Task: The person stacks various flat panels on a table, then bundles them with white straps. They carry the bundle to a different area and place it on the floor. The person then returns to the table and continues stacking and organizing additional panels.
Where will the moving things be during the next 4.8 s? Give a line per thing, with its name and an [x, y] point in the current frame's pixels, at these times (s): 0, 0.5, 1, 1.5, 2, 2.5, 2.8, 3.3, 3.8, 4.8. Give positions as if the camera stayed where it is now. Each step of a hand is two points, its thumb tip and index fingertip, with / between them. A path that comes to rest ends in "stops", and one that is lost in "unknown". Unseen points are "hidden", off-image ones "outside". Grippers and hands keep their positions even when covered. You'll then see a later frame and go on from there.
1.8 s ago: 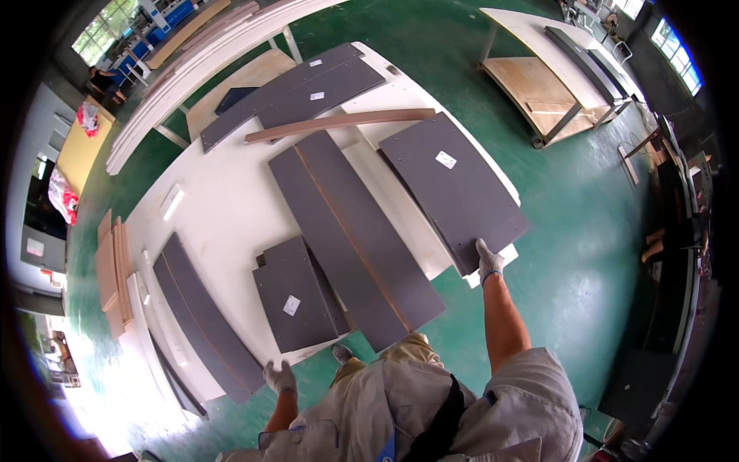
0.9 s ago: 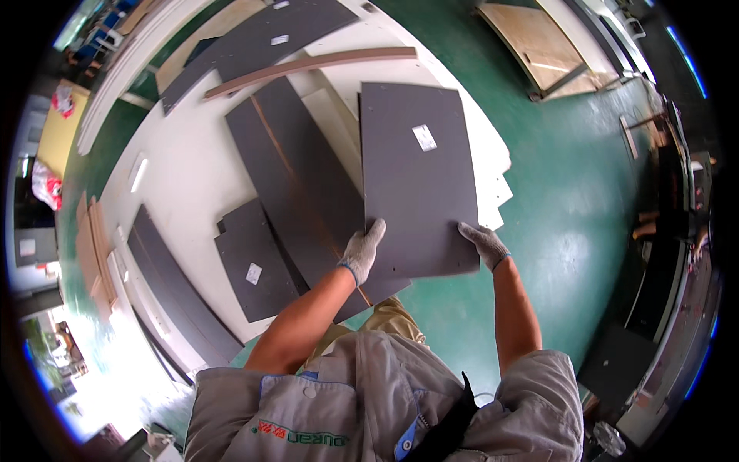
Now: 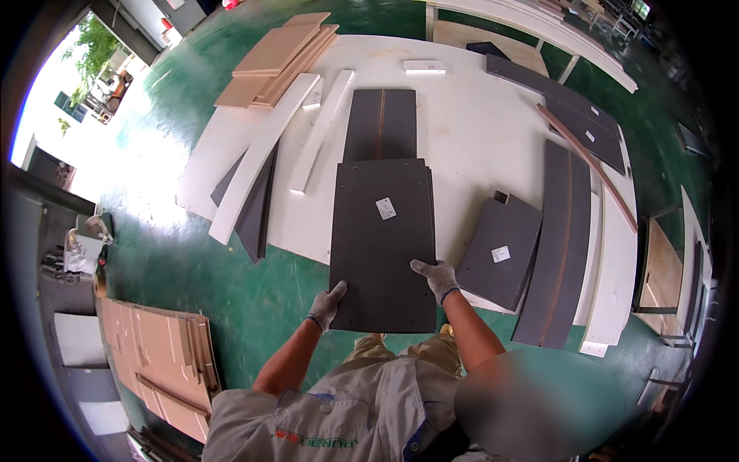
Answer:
stack of large dark grey rectangular panels: [383, 245] [379, 216] [362, 230] [349, 230] [306, 249] [321, 247] [343, 235] [354, 230] stops
long narrow brown strip: [592, 162] [592, 162] [592, 162] [592, 162] [592, 162] [586, 160] [513, 142] [410, 205] [431, 137] [431, 137]
left hand: [344, 281]/[348, 296] [345, 268]/[347, 266] [304, 283]/[311, 279] [304, 282]/[317, 279] [279, 288]/[274, 300] [314, 268]/[298, 288] [319, 254]/[289, 251] [323, 237]/[315, 233] [327, 229]/[321, 220] [324, 216]/[322, 216]
right hand: [413, 261]/[419, 263] [406, 262]/[413, 261] [371, 284]/[382, 284] [411, 273]/[421, 266] [586, 213]/[598, 201] [599, 182]/[599, 177] [516, 168]/[515, 155] [410, 233]/[414, 221] [383, 235]/[401, 234] [371, 265]/[393, 258]

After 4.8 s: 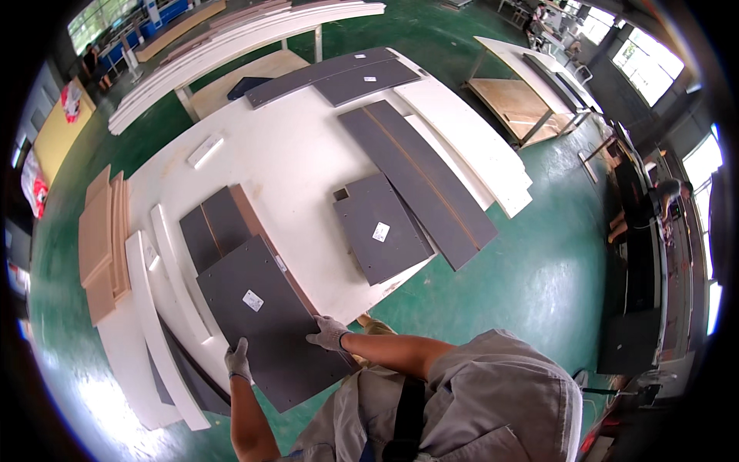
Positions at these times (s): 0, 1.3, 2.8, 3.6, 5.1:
stack of large dark grey rectangular panels: [270, 323] [270, 311] [278, 310] [285, 300] [277, 320]
left hand: [242, 337]/[242, 339] [282, 380]/[282, 382] [290, 380]/[289, 384] [296, 373]/[292, 372] [279, 393]/[290, 378]
right hand: [308, 336]/[316, 315] [326, 334]/[340, 340] [333, 336]/[342, 331] [335, 331]/[345, 320] [320, 351]/[326, 341]

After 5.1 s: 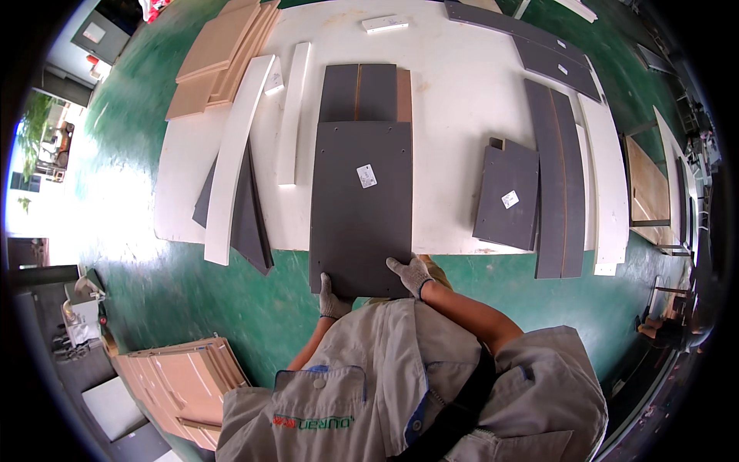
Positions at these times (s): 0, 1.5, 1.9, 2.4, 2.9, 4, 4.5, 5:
stack of large dark grey rectangular panels: [363, 208] [402, 227] [459, 214] [519, 194] stops
pair of dark grey square panels: hidden hidden hidden hidden [695, 308] [695, 308] [692, 270] [681, 263]
left hand: [323, 273]/[340, 266] [371, 276]/[378, 280] [420, 257]/[405, 263] [469, 217]/[451, 217] [406, 286]/[400, 284] [561, 274]/[557, 280] [607, 251]/[598, 248] [594, 274]/[590, 273]
right hand: [389, 260]/[397, 255] [439, 266]/[443, 259] [483, 274]/[485, 272] [535, 250]/[539, 249] [493, 327]/[494, 332] [571, 316]/[570, 313] [634, 252]/[634, 253] [625, 268]/[623, 266]

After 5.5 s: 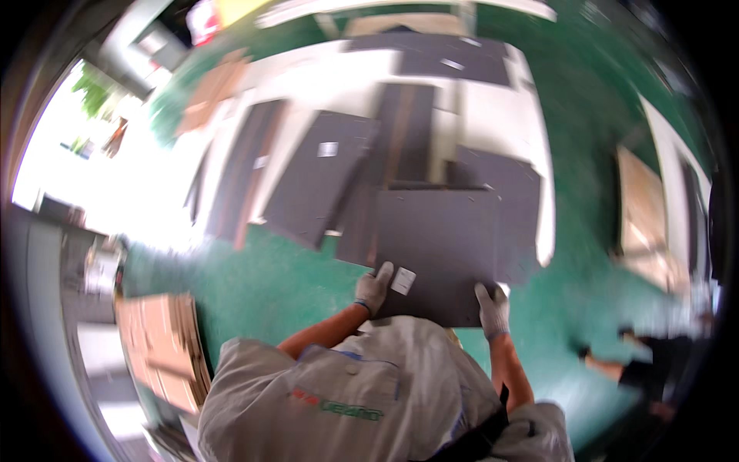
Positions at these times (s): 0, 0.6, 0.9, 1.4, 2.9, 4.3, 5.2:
pair of dark grey square panels: [439, 254] [229, 215] [222, 206] [228, 199] stops
small stack of dark grey rectangular panels: [508, 191] [508, 191] [508, 191] [508, 191] [487, 209] [442, 225] [382, 190]
dark grey square panel with orange groove: hidden hidden hidden hidden hidden [497, 271] [459, 226]
left hand: [388, 264]/[382, 279] [226, 241]/[235, 248] [215, 244]/[219, 242] [231, 232]/[229, 235] [272, 206]/[272, 197] [392, 224]/[385, 234] [357, 213]/[357, 211]
right hand: [479, 286]/[481, 282] [263, 219]/[275, 217] [247, 225]/[260, 228] [250, 230]/[271, 213] [469, 274]/[490, 280] [513, 306]/[510, 308] [479, 279]/[484, 279]

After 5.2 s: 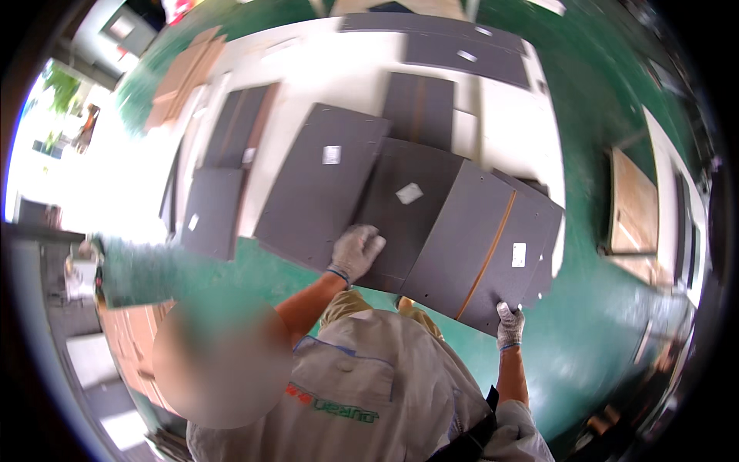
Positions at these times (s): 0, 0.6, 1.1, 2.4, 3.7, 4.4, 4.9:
small stack of dark grey rectangular panels: [404, 210] [423, 221] stops
dark grey square panel with orange groove: [483, 248] [228, 216] [211, 200] stops
dark grey square panels with side label: [540, 208] [540, 208] [540, 208] [522, 260] [354, 263] [220, 194] [221, 131]
left hand: [379, 239]/[376, 234] [210, 247]/[209, 241] [276, 240]/[274, 231] [495, 276]/[483, 277] [315, 263]/[321, 260] [204, 193]/[213, 202] [190, 191]/[192, 194]
right hand: [502, 304]/[503, 300] [230, 235]/[253, 239] [397, 235]/[401, 233] [546, 285]/[542, 284] [367, 281]/[383, 285] [235, 235]/[248, 242] [237, 130]/[258, 133]

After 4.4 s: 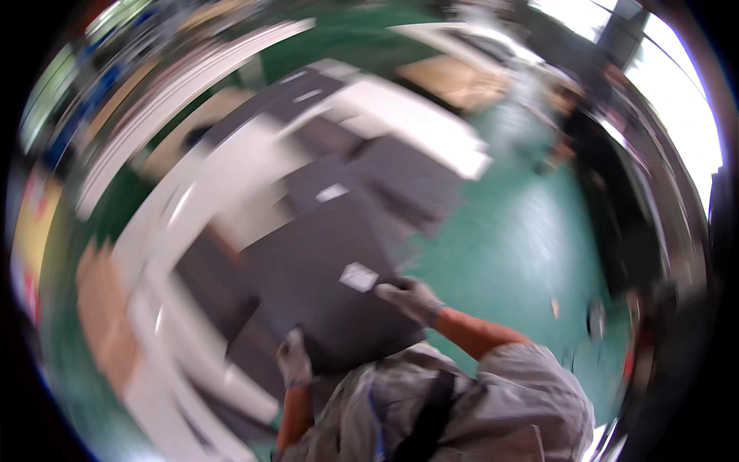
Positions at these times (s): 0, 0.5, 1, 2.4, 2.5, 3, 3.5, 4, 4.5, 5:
small stack of dark grey rectangular panels: [406, 181] [406, 181] [406, 181] [406, 181] [406, 181] [406, 181] [415, 173] [416, 166] [433, 182] [419, 183]
dark grey square panel with orange groove: [256, 352] [256, 352] [290, 350] [286, 347] [286, 347] [282, 345] [290, 332] stops
dark grey square panels with side label: [327, 283] [222, 287] [225, 279] [220, 270] stops
left hand: [292, 327]/[302, 331] [249, 379]/[249, 384] [278, 372]/[270, 376] [310, 379]/[322, 360] [309, 377]/[322, 358] [306, 386]/[314, 387] [395, 259]/[385, 255] [424, 225]/[412, 238] [448, 244]/[440, 254] [427, 246]/[426, 255]
right hand: [377, 289]/[383, 291] [242, 263]/[256, 256] [253, 274]/[269, 255] [349, 340]/[356, 341] [352, 341]/[360, 339] [447, 222]/[452, 219] [442, 196]/[457, 183] [442, 198]/[447, 187] [464, 213]/[463, 194] [448, 204]/[445, 188]

